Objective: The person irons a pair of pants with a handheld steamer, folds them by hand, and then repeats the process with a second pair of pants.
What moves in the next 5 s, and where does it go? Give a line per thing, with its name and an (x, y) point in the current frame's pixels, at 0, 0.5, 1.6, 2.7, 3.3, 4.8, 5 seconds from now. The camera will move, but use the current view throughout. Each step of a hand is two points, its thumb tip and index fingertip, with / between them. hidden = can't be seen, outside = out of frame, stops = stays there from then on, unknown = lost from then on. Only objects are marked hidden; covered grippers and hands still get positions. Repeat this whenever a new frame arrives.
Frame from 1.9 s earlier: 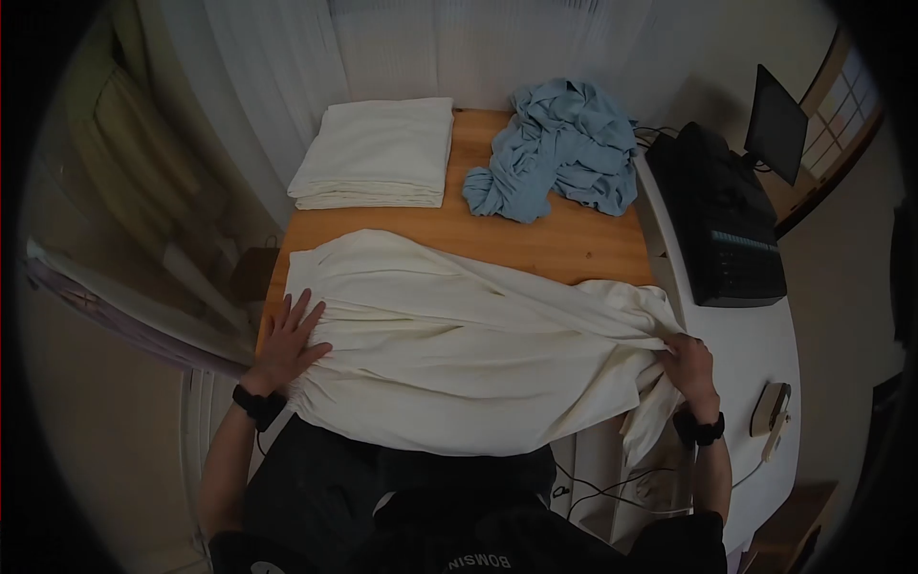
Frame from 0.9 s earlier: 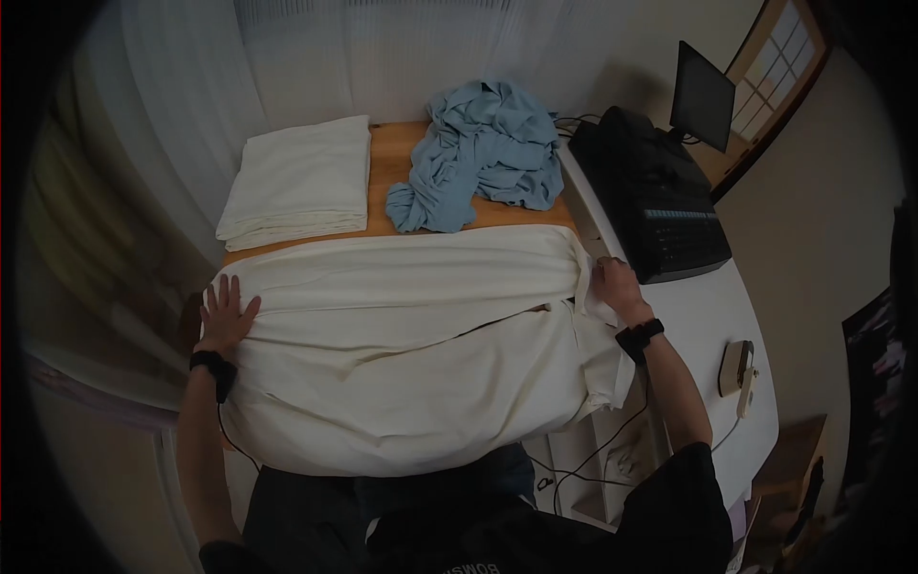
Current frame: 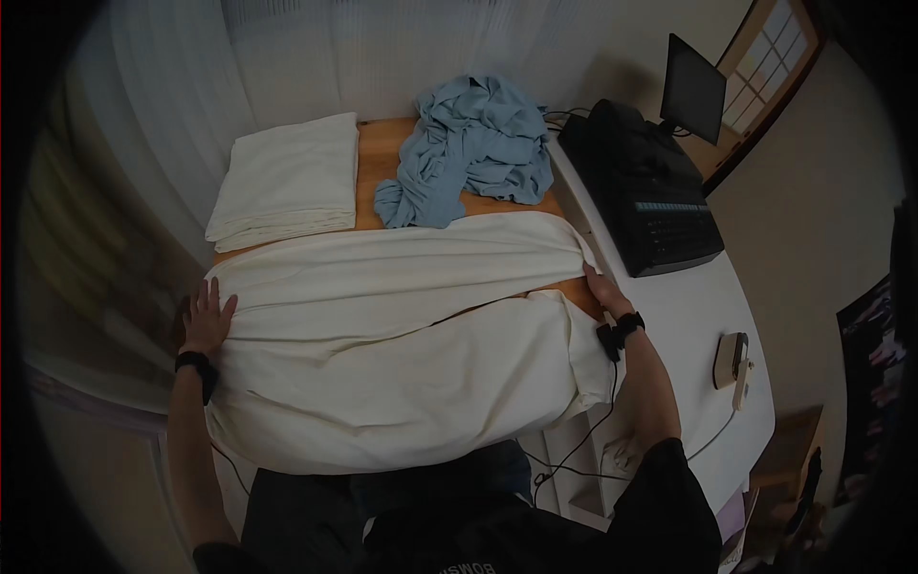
right hand: (585, 264)/(586, 266) (553, 248)/(565, 231) (566, 216)/(566, 212) (554, 258)/(549, 249) (531, 248)/(527, 239) (606, 321)/(610, 323) (611, 332)/(614, 330)

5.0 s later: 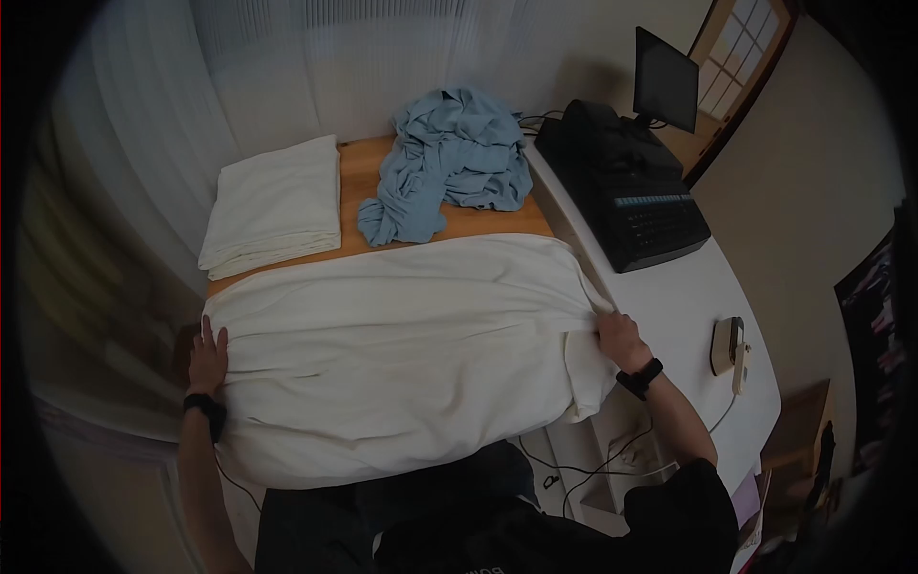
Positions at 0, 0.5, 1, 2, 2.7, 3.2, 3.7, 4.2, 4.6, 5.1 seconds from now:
white pants: (402, 356) (400, 351) (397, 357) (382, 356) (382, 356) (382, 356) (408, 352) (409, 354) (412, 353) (405, 357)
left hand: (224, 342)/(208, 318) (224, 339)/(206, 318) (263, 338)/(241, 307) (244, 310)/(243, 311) (317, 416)/(310, 381) (329, 451)/(329, 424) (230, 471)/(233, 460) (226, 463)/(222, 454) (219, 459)/(215, 455) (200, 470)/(208, 461)
right hand: (602, 329)/(605, 328) (523, 259)/(541, 237) (506, 291)/(525, 255) (380, 233)/(384, 217) (449, 333)/(437, 300) (511, 311)/(512, 280) (575, 395)/(603, 365) (627, 304)/(627, 291) (578, 323)/(590, 306) (600, 403)/(581, 403)

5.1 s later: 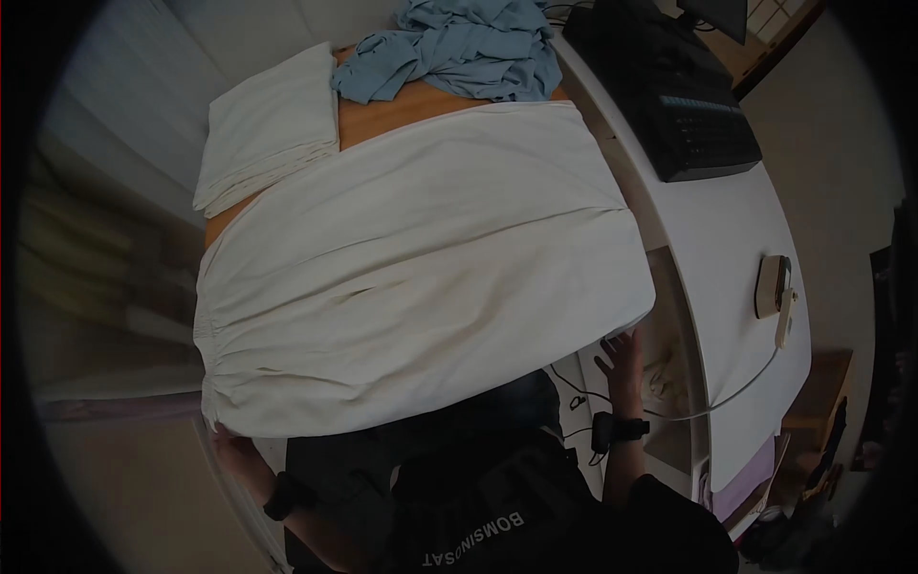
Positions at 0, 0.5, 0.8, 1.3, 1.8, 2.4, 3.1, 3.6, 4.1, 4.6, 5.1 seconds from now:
white pants: (423, 270) (400, 277) (406, 274) (401, 277) (406, 267) (418, 260) (410, 263) (425, 259) (420, 259) (407, 262) (422, 257)
cream handheld steamer: (776, 291) (776, 291) (776, 291) (776, 291) (776, 291) (776, 291) (776, 291) (776, 291) (778, 287) (623, 255) (279, 411)
left hand: (213, 423)/(221, 410) (191, 394)/(207, 376) (163, 376)/(177, 357) (144, 397)/(154, 377) (195, 393)/(203, 379) (338, 334)/(310, 271) (353, 293)/(318, 246) (335, 301)/(318, 264) (245, 377)/(234, 369) (231, 388)/(224, 378) (241, 389)/(234, 376)
right hand: (637, 332)/(615, 327) (643, 311)/(619, 295) (706, 334)/(683, 310) (730, 290)/(710, 273) (657, 320)/(645, 310) (565, 283)/(588, 237) (543, 258)/(544, 208) (662, 246)/(678, 201) (789, 303)/(782, 315) (639, 316)/(611, 310) (294, 453)/(308, 459)

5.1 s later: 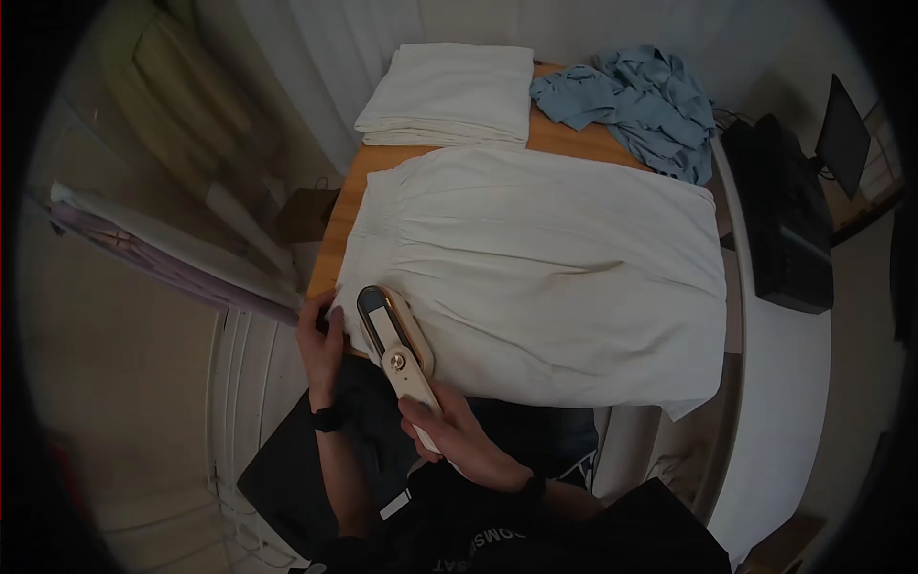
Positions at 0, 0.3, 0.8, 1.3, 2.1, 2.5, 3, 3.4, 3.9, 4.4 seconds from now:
cream handheld steamer: (397, 349) (630, 316) (622, 279) (529, 249) (421, 211) (615, 203) (615, 245) (576, 287) (698, 309) (600, 355)
left hand: (336, 311)/(335, 295) (338, 310)/(337, 293) (400, 264)/(392, 230) (401, 299)/(387, 252) (401, 302)/(388, 256) unknown
right hand: (404, 393)/(407, 405) (633, 364)/(619, 368) (608, 328)/(599, 323) (558, 288)/(542, 288) (450, 237)/(446, 246) (643, 233)/(634, 238) (615, 298)/(603, 285) (602, 347)/(580, 334) (679, 358)/(681, 338) (622, 409)/(606, 386)

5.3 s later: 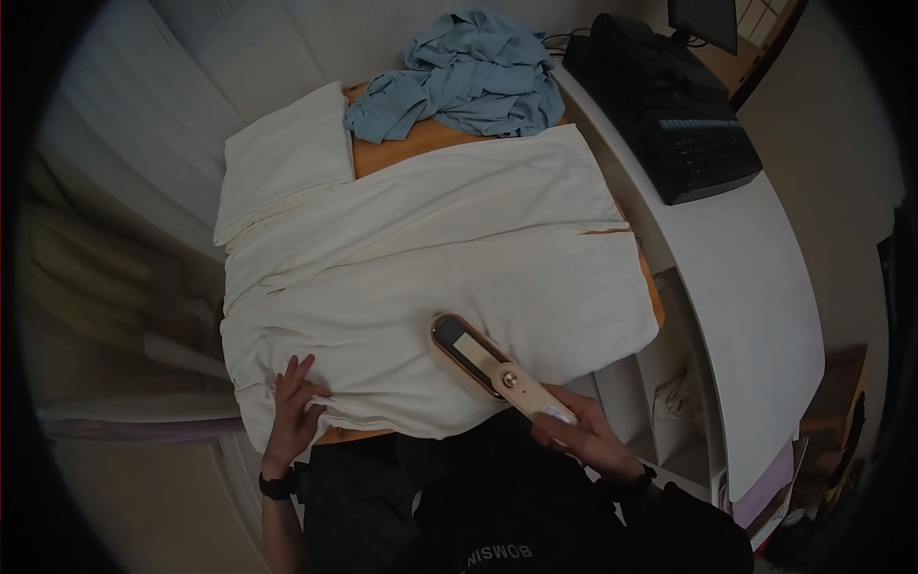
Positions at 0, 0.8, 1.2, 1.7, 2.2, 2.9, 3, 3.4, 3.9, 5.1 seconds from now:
white pants: (438, 280) (438, 280) (438, 280) (421, 292) (412, 294) (387, 311) (387, 311) (383, 296) (329, 309) (451, 347)
cream handheld steamer: (491, 367) (393, 255) (591, 193) (776, 296) (777, 317) stops
left hand: (323, 410)/(329, 393) (381, 356)/(373, 310) (383, 357)/(374, 312) (424, 346)/(405, 297) (468, 301)/(466, 265) (228, 254)/(237, 249) (207, 286)/(210, 275) (232, 303)/(244, 276) (139, 293)/(135, 297) (266, 429)/(251, 419)
right hand: (538, 419)/(525, 393) (422, 286)/(414, 286) (610, 226)/(600, 225) (790, 337)/(782, 337) (792, 340)/(790, 351) (565, 205)/(541, 164) (561, 171)/(534, 138) (549, 153)/(531, 140) (608, 101)/(609, 95) (661, 341)/(653, 328)

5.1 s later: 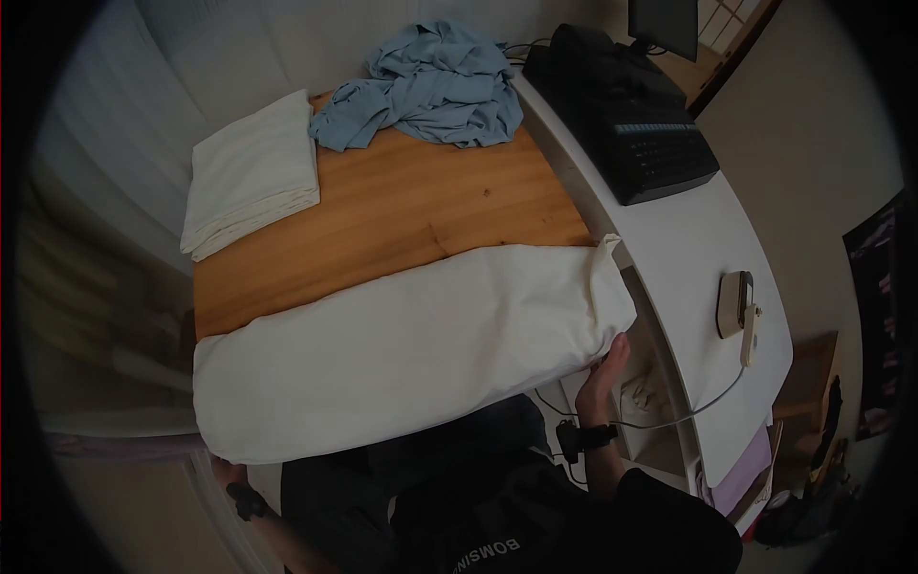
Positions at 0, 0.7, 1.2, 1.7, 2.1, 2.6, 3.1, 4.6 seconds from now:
white pants: (416, 352) (440, 348) (432, 344) (445, 356) (411, 317) (341, 208) (385, 302) (425, 304)
left hand: (237, 443)/(222, 433) (231, 442)/(223, 424) (214, 431)/(230, 419) (227, 443)/(205, 418) (125, 413)/(102, 383) (132, 377)/(120, 357) (209, 411)/(221, 409) (338, 393)/(329, 344)
right hand: (623, 336)/(615, 325) (644, 339)/(639, 339) (587, 352)/(552, 338) (660, 339)/(653, 330) (658, 174)/(635, 184) (646, 171)/(627, 187) (632, 260)/(614, 262) (619, 282)/(619, 278)

